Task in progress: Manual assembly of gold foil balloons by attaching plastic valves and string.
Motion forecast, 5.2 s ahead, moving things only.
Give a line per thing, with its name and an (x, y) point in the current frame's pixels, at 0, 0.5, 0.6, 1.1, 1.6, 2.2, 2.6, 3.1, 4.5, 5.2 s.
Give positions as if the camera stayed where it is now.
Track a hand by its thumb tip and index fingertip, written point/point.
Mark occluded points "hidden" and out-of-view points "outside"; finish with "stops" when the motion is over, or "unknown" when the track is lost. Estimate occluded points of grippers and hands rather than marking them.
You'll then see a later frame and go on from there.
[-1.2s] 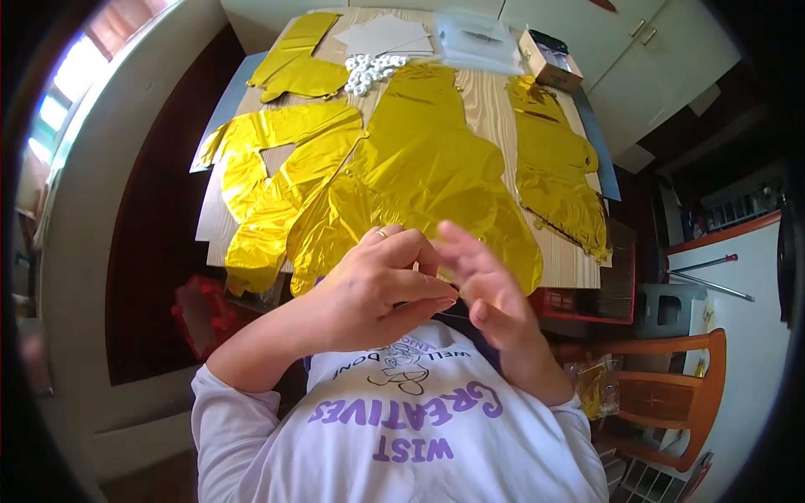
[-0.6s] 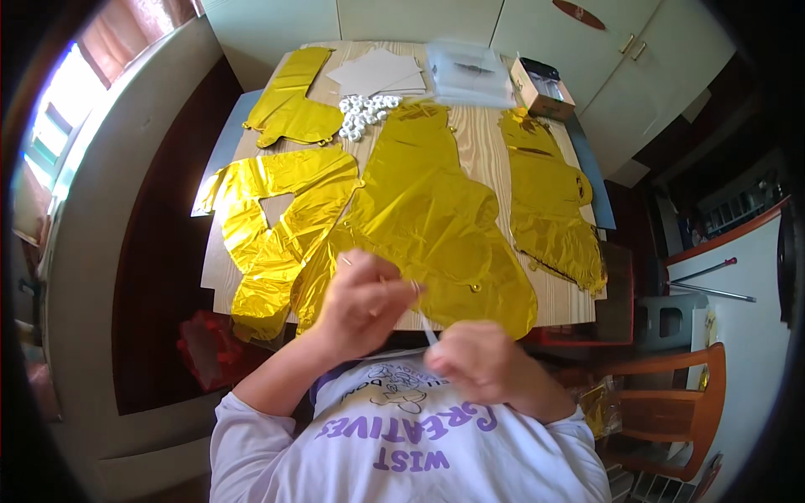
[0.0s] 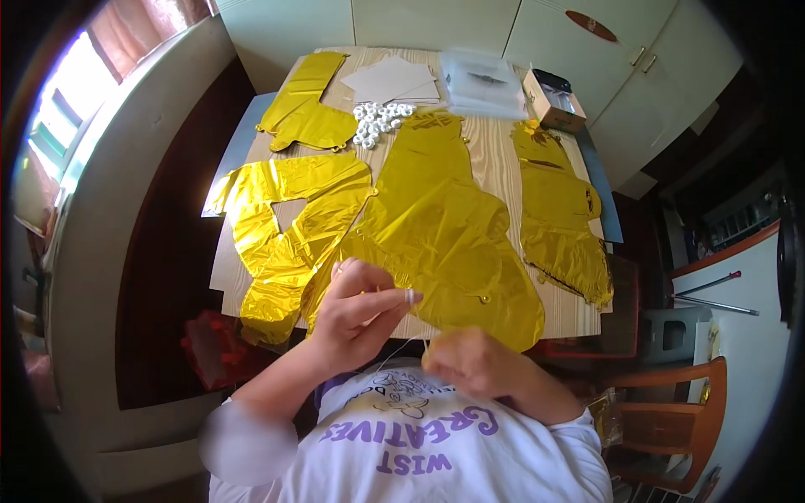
white ribbon coil: (410, 298) (442, 360) (422, 336) (436, 351) (410, 311) (403, 297) (427, 327) (400, 294) (425, 330) (427, 345)
left hand: (411, 333)/(421, 323) (421, 367)/(436, 362) (414, 355)/(427, 345) (421, 361)/(428, 358) (405, 326)/(412, 319) (404, 316)/(412, 315) (413, 326)/(421, 323) (402, 317)/(411, 315) (413, 326)/(423, 322) (417, 343)/(424, 343)
right hand: (431, 356)/(442, 356) (438, 323)/(441, 329) (423, 329)/(428, 334) (440, 320)/(443, 320) (414, 359)/(421, 363) (417, 342)/(428, 343) (426, 328)/(434, 334) (418, 335)/(424, 340) (425, 327)/(428, 337) (428, 295)/(432, 306)

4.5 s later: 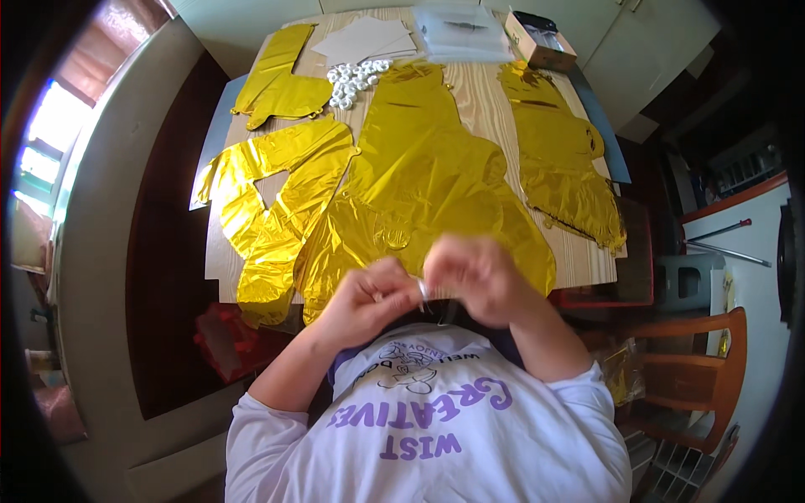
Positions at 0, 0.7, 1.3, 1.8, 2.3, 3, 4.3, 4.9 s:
white ribbon coil: (423, 290) (427, 307) (411, 275) (394, 268) (395, 256) (402, 256) (410, 305) (401, 281)
left hand: (409, 287)/(421, 282) (415, 306)/(424, 305) (401, 286)/(411, 281) (394, 273)/(405, 267) (389, 262)/(401, 259) (393, 263)/(407, 259) (398, 302)/(411, 308) (388, 276)/(400, 281)
right hand: (421, 287)/(426, 298) (422, 251)/(429, 263) (409, 273)/(416, 279) (402, 262)/(414, 267) (400, 283)/(410, 289) (406, 289)/(415, 294) (423, 310)/(415, 297) (410, 289)/(411, 273)

